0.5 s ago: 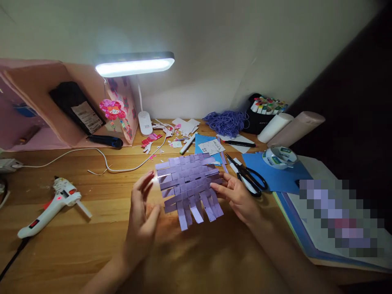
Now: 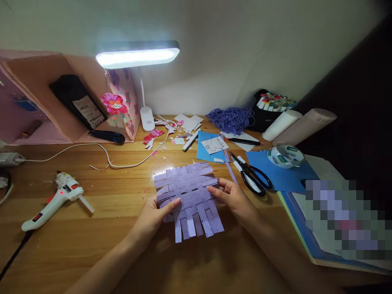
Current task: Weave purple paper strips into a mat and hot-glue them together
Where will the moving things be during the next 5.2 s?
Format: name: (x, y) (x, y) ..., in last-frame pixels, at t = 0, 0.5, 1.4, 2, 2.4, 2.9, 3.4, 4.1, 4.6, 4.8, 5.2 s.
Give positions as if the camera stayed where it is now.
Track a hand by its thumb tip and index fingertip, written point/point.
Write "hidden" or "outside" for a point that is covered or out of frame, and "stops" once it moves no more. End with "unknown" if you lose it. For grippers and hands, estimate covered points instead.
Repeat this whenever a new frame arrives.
purple woven paper mat: (189, 198) (190, 200) (186, 196) (175, 178) (157, 162) (150, 162) (151, 161) (180, 137) (178, 141) (178, 135) (178, 138)
blue paper sheet: (209, 149) (209, 149) (209, 149) (209, 149) (210, 142) (212, 156) (211, 152) (295, 145) outside (226, 278) (242, 286)
blue paper sheet: hidden hidden hidden hidden hidden hidden hidden hidden (221, 284) (219, 277) (241, 283)
left hand: (182, 199)/(183, 197) (176, 192)/(179, 191) (167, 185)/(174, 189) (167, 186)/(162, 176) (151, 174)/(145, 165) (142, 171)/(138, 165) (143, 168)/(141, 163) (169, 131)/(167, 128) (179, 159)/(179, 147) (183, 154)/(182, 147) (180, 164)/(182, 161)
right hand: (207, 188)/(202, 183) (211, 182)/(205, 189) (221, 171)/(219, 174) (203, 161)/(202, 155) (197, 157)/(198, 152) (203, 154)/(201, 145) (202, 135)/(202, 135) (308, 126)/(300, 125) (210, 201)/(211, 199) (212, 199)/(212, 196) (217, 208)/(218, 209)

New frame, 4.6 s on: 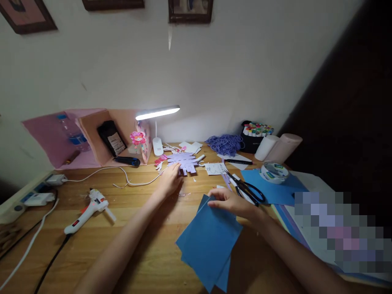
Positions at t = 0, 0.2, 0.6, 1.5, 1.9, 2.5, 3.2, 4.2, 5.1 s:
blue paper sheet: (209, 242) (210, 238) (223, 251) (217, 253) (217, 255) (217, 258) (216, 263) (205, 226) (204, 227)
blue paper sheet: (219, 274) (217, 270) (236, 276) (230, 282) (233, 283) (235, 285) (236, 287) (188, 228) (210, 239)
left hand: (184, 176)/(184, 167) (188, 173)/(187, 168) (185, 180)/(186, 178) (184, 193)/(185, 192) (188, 194)/(187, 193) (186, 196)/(188, 199) (190, 196)/(193, 198) (173, 181)/(173, 181) (173, 198)/(171, 195)
right hand: (207, 205)/(210, 206) (209, 204)/(211, 205) (214, 213)/(217, 216) (211, 213)/(209, 217) (210, 215)/(209, 220) (210, 217)/(209, 222) (210, 218)/(207, 224) (198, 194)/(194, 189) (174, 198)/(172, 202)

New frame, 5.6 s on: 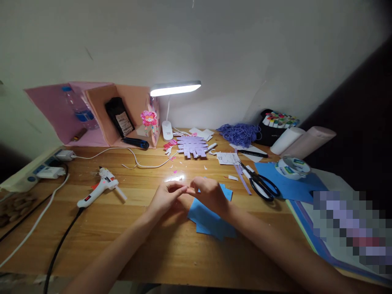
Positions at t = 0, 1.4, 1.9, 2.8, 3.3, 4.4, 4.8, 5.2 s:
blue paper sheet: (214, 216) (214, 216) (214, 216) (214, 216) (210, 208) (192, 168) (209, 180) (234, 176)
blue paper sheet: (202, 224) (202, 224) (202, 224) (202, 224) (229, 224) (231, 149) stops
left hand: (190, 188)/(189, 187) (164, 174)/(165, 171) (168, 181)/(171, 176) (179, 185)/(183, 186) (205, 217)/(200, 195) (188, 185)/(186, 180) (197, 193)/(198, 194) (166, 159)/(170, 163)
right hand: (186, 188)/(190, 189) (176, 156)/(175, 157) (166, 149)/(167, 149) (180, 141)/(176, 143) (226, 204)/(222, 183) (238, 144)/(245, 135) (212, 183)/(209, 185) (234, 179)/(238, 188)

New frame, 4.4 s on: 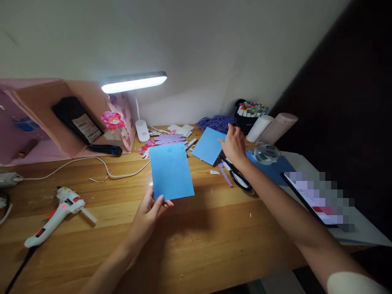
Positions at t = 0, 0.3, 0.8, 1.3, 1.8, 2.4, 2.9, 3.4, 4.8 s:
blue paper sheet: (171, 171) (189, 182) (214, 174) (210, 182) (210, 183) (210, 184) (210, 184) (209, 184) (204, 186)
left hand: (165, 194)/(165, 187) (175, 202)/(179, 201) (140, 168)/(146, 170) (148, 144)/(146, 143) (149, 149)/(146, 147) (155, 157)/(153, 153) (143, 151)/(140, 148) (143, 150)/(141, 147) (145, 148)/(142, 145)
right hand: (216, 139)/(221, 129) (191, 188)/(189, 189) (213, 179)/(219, 187) (210, 184)/(225, 194) (210, 186)/(219, 195) (209, 185)/(214, 193) (209, 185)/(208, 189) (209, 186)/(207, 191) (205, 187)/(203, 192)

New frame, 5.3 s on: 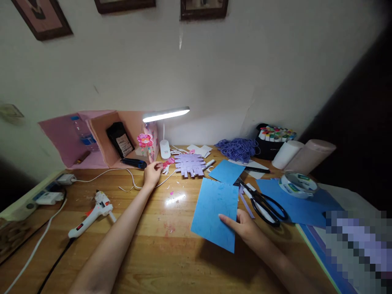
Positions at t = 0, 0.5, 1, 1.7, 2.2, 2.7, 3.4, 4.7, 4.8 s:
blue paper sheet: (216, 214) (213, 226) (216, 242) stops
blue paper sheet: (227, 171) (227, 171) (227, 171) (227, 171) (227, 171) (227, 171) (232, 170) (240, 189) (240, 189)
black scissors: (265, 204) (265, 204) (265, 204) (268, 200) (270, 205) (280, 215) (287, 211) stops
white marker: (261, 207) (261, 207) (261, 207) (261, 207) (261, 198) (261, 202) (279, 191) (266, 193) (265, 193)
left hand: (164, 164)/(162, 162) (187, 203)/(190, 207) (209, 265)/(214, 236) (226, 214)/(233, 209) (259, 213)/(268, 209) (219, 175)/(213, 168) (220, 171)/(216, 167) (222, 179)/(219, 174) (226, 180)/(219, 175)
right hand: (218, 214)/(221, 220) (215, 222)/(213, 213) (246, 195)/(247, 197) (270, 204)/(274, 196) (277, 207)/(277, 201) (255, 198)/(247, 199) (263, 189)/(258, 184) (259, 195)/(248, 190) (259, 196)/(248, 190)

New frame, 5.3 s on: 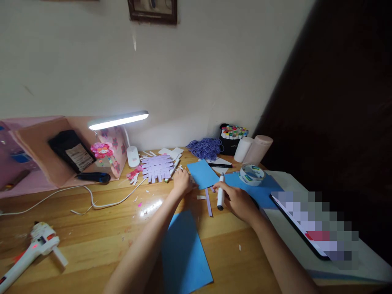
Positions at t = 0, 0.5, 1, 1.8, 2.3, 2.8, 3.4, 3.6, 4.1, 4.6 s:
white card with drawings: (190, 177) (176, 170) (160, 276) (165, 264) (163, 256) (160, 259) (161, 245) (159, 244) (161, 238) (162, 241)
white marker: (221, 192) (220, 192) (199, 231) (194, 237) (199, 239) (198, 237) stops
left hand: (193, 178)/(189, 173) (169, 164)/(168, 171) (167, 246)/(153, 248) (170, 278)/(169, 233) (169, 269)/(164, 219) (161, 253)/(152, 238) (158, 225)/(163, 218) (159, 224)/(164, 215) (164, 256)/(168, 218) (167, 267)/(165, 220)
right hand: (222, 194)/(212, 190) (222, 196)/(212, 190) (183, 237)/(185, 232) (187, 252)/(179, 236) (193, 255)/(182, 238) (193, 256)/(183, 238) (194, 255)/(181, 237) (193, 255)/(181, 237) stops

